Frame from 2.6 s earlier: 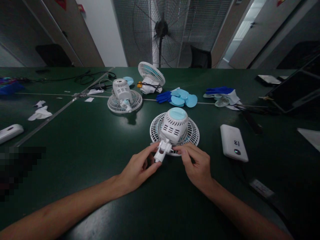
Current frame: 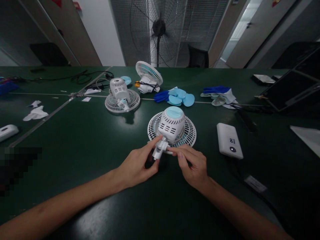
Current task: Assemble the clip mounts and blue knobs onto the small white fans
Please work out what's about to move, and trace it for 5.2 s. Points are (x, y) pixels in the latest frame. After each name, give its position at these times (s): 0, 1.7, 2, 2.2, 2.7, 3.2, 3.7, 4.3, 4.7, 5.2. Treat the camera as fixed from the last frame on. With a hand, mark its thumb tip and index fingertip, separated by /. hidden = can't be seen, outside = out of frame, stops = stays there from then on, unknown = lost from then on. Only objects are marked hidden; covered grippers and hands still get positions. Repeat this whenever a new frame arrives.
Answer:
small white fan with blue cap: (171, 127) (73, 105) stops
small white fan without cap: (122, 96) (122, 96) (122, 96) (122, 96) (123, 95) (124, 96) (127, 100) (165, 128) stops
white clip mount: hidden hidden hidden hidden hidden (130, 114) (137, 118) (163, 159) (155, 160) (145, 154)
small blue knob: hidden hidden hidden hidden hidden hidden (145, 108) (157, 121) (166, 130) (178, 143)
left hand: (157, 163)/(161, 137) (79, 113)/(70, 109) (88, 106)/(62, 92) (122, 104)/(117, 95) (124, 106)/(121, 101) (127, 103)/(123, 97) (132, 110)/(135, 109) (159, 159)/(165, 153) (154, 161)/(147, 148) (150, 160)/(148, 148)
right hand: (179, 153)/(168, 150) (178, 152)/(170, 151) (178, 152)/(169, 151) (177, 151)/(169, 151) (176, 152)/(169, 152) (176, 152)/(169, 152) (178, 150)/(170, 150) (189, 142)/(185, 128) (189, 144)/(187, 133) (176, 145)/(174, 142)

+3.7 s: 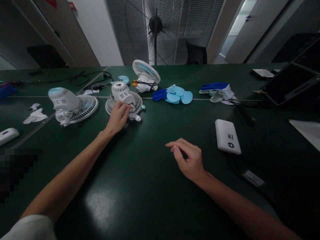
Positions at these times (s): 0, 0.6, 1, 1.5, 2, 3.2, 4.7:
small white fan without cap: (124, 99) (162, 126) stops
white clip mount: (135, 117) (161, 157) (153, 158) (143, 152) (140, 151) (148, 149) (157, 153)
small blue knob: (143, 107) (155, 119) (164, 128) (176, 141) (168, 149) hidden (168, 145)
left hand: (129, 109)/(132, 108) (157, 157)/(163, 151) (153, 159)/(145, 146) (148, 157)/(145, 146) (146, 152)/(139, 150) (153, 164)/(146, 142) (155, 169)/(148, 146)
right hand: (175, 147)/(167, 147) (187, 139)/(183, 125) (187, 141)/(184, 130) (174, 142)/(172, 140) (166, 151)/(162, 149) (168, 152)/(161, 146) (174, 153)/(166, 150)

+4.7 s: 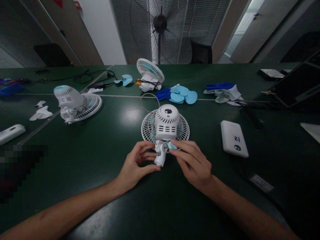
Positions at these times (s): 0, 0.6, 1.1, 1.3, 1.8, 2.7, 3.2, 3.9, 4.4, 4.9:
small blue knob: (172, 145) (169, 151) (166, 146) stops
left hand: (159, 170)/(152, 146) (157, 165)/(151, 144) (158, 167)/(153, 145) (157, 166)/(152, 144) (158, 167)/(158, 144) (159, 166)/(162, 145) stops
right hand: (178, 154)/(171, 151) (175, 157)/(168, 155) (176, 155)/(166, 149) (173, 158)/(161, 152) (172, 164)/(159, 153) (173, 151)/(167, 143) (174, 156)/(165, 150) (179, 153)/(167, 146) (177, 154)/(166, 151) (178, 150)/(167, 143)

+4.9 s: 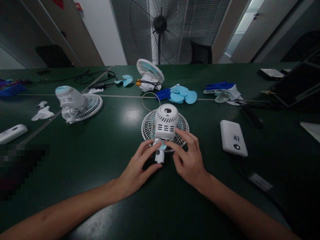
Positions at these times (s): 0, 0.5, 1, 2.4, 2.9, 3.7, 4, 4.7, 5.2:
right hand: (178, 149)/(167, 142) (178, 151)/(166, 144) (179, 153)/(166, 146) (177, 151)/(167, 147) (178, 148)/(168, 144) (177, 153)/(165, 151) (179, 149)/(167, 144) (178, 149)/(167, 147) (179, 149)/(168, 147)

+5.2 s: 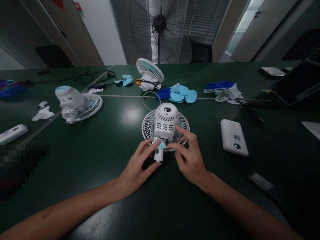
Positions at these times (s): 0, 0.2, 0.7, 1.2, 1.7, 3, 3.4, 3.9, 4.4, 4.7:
right hand: (179, 149)/(167, 146) (178, 152)/(164, 147) (178, 152)/(164, 145) (178, 150)/(165, 142) (178, 149)/(166, 141) (178, 149)/(167, 145) (178, 149)/(166, 142) (176, 153)/(163, 147) (171, 150)/(169, 149) (173, 150)/(167, 143)

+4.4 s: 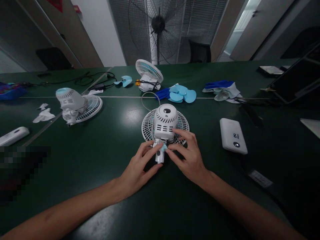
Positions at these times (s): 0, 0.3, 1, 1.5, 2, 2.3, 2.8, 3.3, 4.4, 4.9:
right hand: (170, 149)/(168, 148) (172, 149)/(167, 142) (172, 151)/(167, 143) (170, 150)/(166, 143) (166, 146)/(167, 156) (170, 154)/(164, 146) (167, 153)/(164, 143) (165, 151)/(165, 145) (166, 146)/(165, 154) (164, 149)/(165, 155)

